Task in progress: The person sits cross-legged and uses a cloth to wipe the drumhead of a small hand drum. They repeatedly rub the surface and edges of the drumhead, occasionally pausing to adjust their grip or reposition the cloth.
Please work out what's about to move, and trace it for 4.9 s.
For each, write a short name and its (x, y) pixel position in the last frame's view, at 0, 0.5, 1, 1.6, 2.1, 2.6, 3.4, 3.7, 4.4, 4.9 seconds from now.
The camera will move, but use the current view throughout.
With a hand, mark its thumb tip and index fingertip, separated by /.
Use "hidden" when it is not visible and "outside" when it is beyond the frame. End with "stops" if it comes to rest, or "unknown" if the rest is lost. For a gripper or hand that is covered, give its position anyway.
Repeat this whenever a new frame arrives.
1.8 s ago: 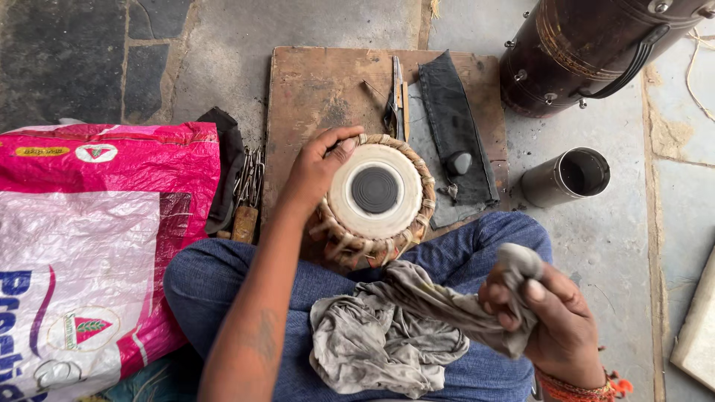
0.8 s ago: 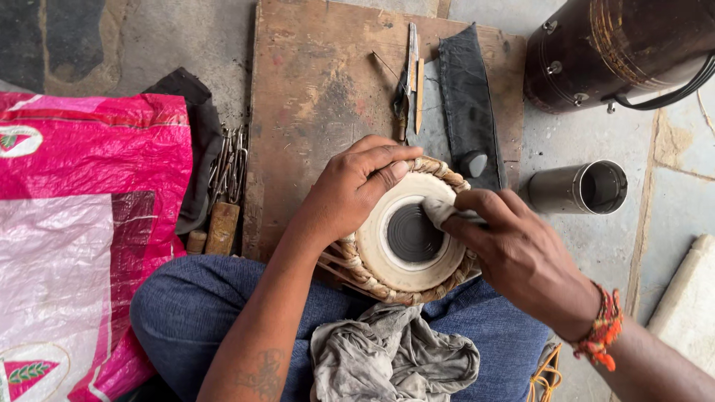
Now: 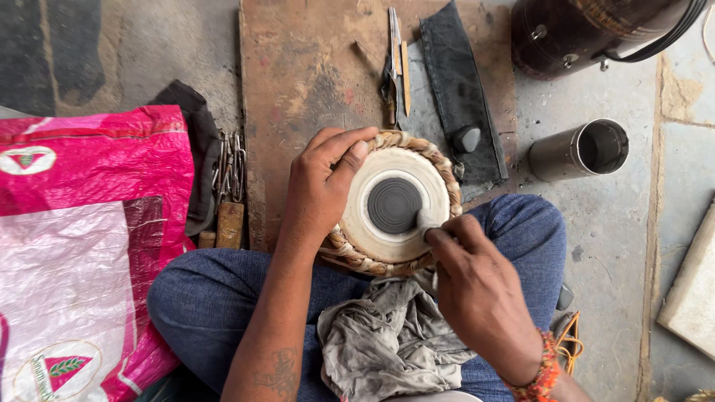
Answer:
grey cloth rag: (391, 335) (427, 368) (456, 369) (438, 364) (413, 335) (399, 337) (391, 333) (387, 338) (391, 336) (383, 341)
left hand: (363, 147)/(370, 132) (478, 323)/(472, 301) (487, 316)/(473, 319) (468, 337)/(461, 337) (391, 175)/(369, 143) (369, 147)/(366, 125) (366, 147)/(376, 135) (365, 144)/(374, 134) (349, 151)/(354, 137) (351, 152)/(355, 138)
right hand: (445, 260)/(429, 233) (504, 312)/(483, 318) (516, 337)/(499, 340) (538, 305)/(501, 289) (497, 271)/(482, 249) (453, 210)/(436, 184) (451, 254)/(429, 225) (447, 271)/(433, 244) (431, 186)/(437, 174) (410, 205)/(401, 177)

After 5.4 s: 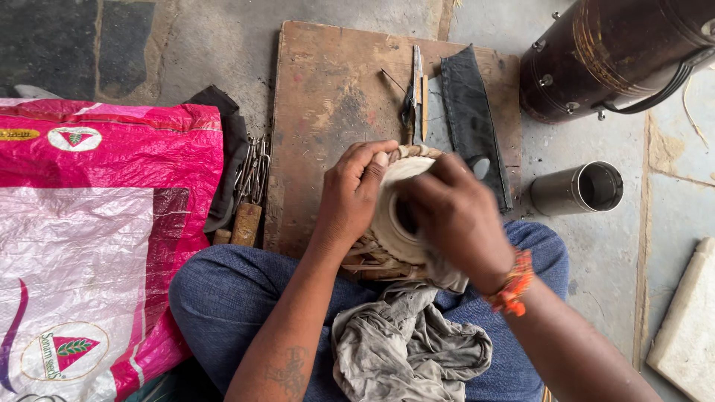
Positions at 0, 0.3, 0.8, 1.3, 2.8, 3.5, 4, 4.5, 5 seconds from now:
small laced tabla drum: (404, 214) (419, 211) (416, 209) (413, 206) (419, 207) (418, 209) stops
left hand: (384, 152)/(392, 141) (382, 155)/(391, 147) (375, 152)/(380, 141) (390, 142)/(394, 137) (394, 148)/(397, 139) (401, 151)/(400, 130) (407, 153)/(410, 137) (403, 152)/(408, 137) (385, 153)/(388, 143)
right hand: (412, 213)/(404, 199) (415, 242)/(413, 226) (510, 401)/(495, 385) (419, 169)/(420, 99) (444, 192)/(463, 114) (430, 174)/(453, 91) (431, 180)/(425, 93) (441, 195)/(456, 109) (446, 211)/(478, 122)

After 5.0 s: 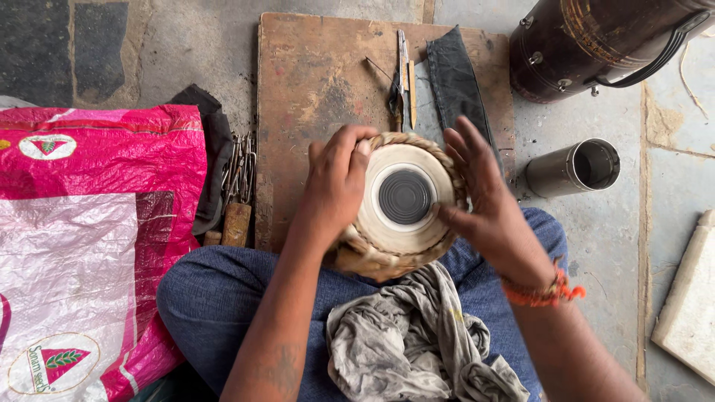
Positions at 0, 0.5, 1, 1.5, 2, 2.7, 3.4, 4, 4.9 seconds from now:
left hand: (369, 144)/(372, 133) (391, 143)/(393, 127) (387, 141)/(390, 127) (367, 138)/(367, 132) (392, 144)/(394, 131) stops
right hand: (434, 200)/(461, 105) (411, 172)/(414, 76) (425, 184)/(435, 93) (430, 195)/(459, 99) (410, 173)/(413, 76) (428, 191)/(448, 102) (418, 180)/(442, 87) (427, 195)/(448, 103) (416, 177)/(428, 85)

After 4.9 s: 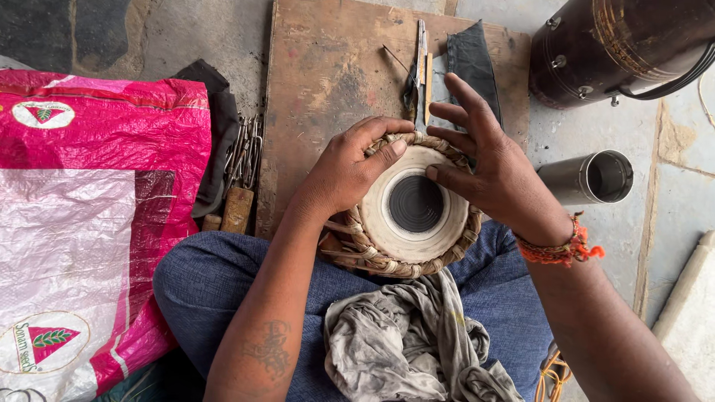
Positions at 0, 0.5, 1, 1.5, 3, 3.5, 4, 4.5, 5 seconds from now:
left hand: (406, 142)/(408, 126) (404, 142)/(408, 126) (390, 136)/(384, 131) (402, 144)/(403, 121) (410, 147)/(410, 124) (405, 141)/(409, 124) (393, 137)/(397, 125) (396, 144)/(400, 127) (389, 145)/(393, 133)
right hand: (430, 177)/(452, 81) (438, 188)/(463, 96) (445, 203)/(486, 112) (437, 182)/(478, 92) (434, 178)/(458, 80) (442, 194)/(468, 99) (444, 208)/(486, 116) (435, 192)/(473, 103) (444, 211)/(488, 126)

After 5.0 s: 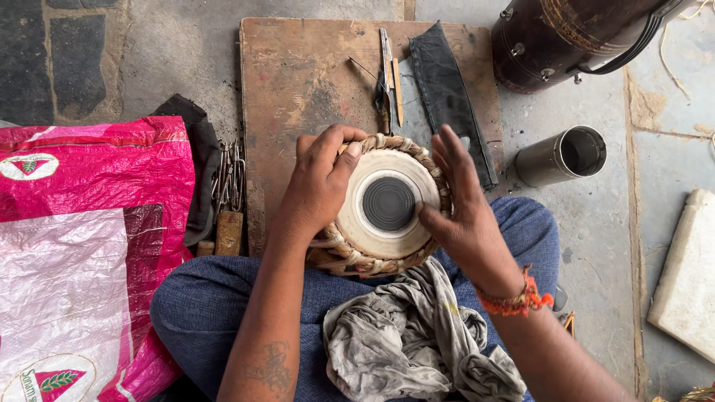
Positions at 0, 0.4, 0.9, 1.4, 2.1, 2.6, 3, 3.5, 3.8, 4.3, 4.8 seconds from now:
right hand: (420, 206)/(447, 120) (412, 188)/(451, 100) (414, 189)/(434, 103) (421, 205)/(450, 118) (420, 184)/(445, 95) (424, 192)/(452, 102) (420, 181)/(445, 92) (422, 194)/(451, 108) (424, 200)/(456, 114) (424, 184)/(453, 98) (429, 199)/(458, 115)

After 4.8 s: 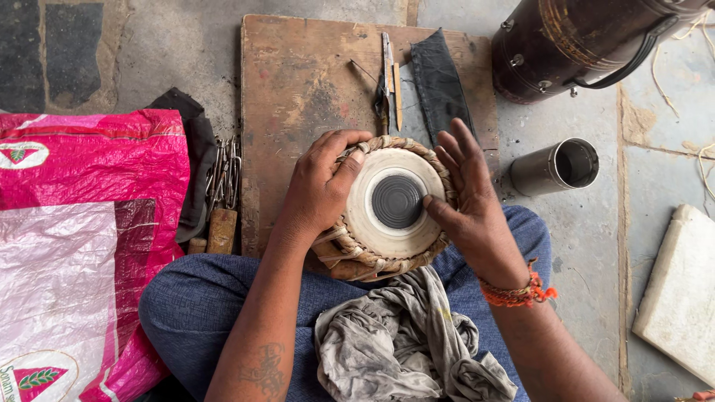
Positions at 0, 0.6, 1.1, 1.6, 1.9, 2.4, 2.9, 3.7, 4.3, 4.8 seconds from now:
small laced tabla drum: (393, 207) (380, 206) (375, 211) (361, 207) (359, 200) (375, 208) (373, 204) stops
left hand: (356, 154)/(364, 136) (327, 167)/(318, 167) (401, 190)/(394, 136) (374, 222)/(398, 180) (344, 241)/(376, 219) (354, 182)/(347, 162) (384, 212)/(397, 167) (433, 256)/(426, 172) (424, 287)/(406, 202) (400, 242)/(371, 167)
right hand: (426, 206)/(458, 124) (471, 209)/(482, 172) (395, 275)/(441, 211) (380, 265)/(412, 224) (383, 252)/(422, 205) (393, 261)/(432, 202) (393, 260)/(431, 204) (394, 261)/(434, 200) (392, 258)/(432, 198) (459, 234)/(470, 201)

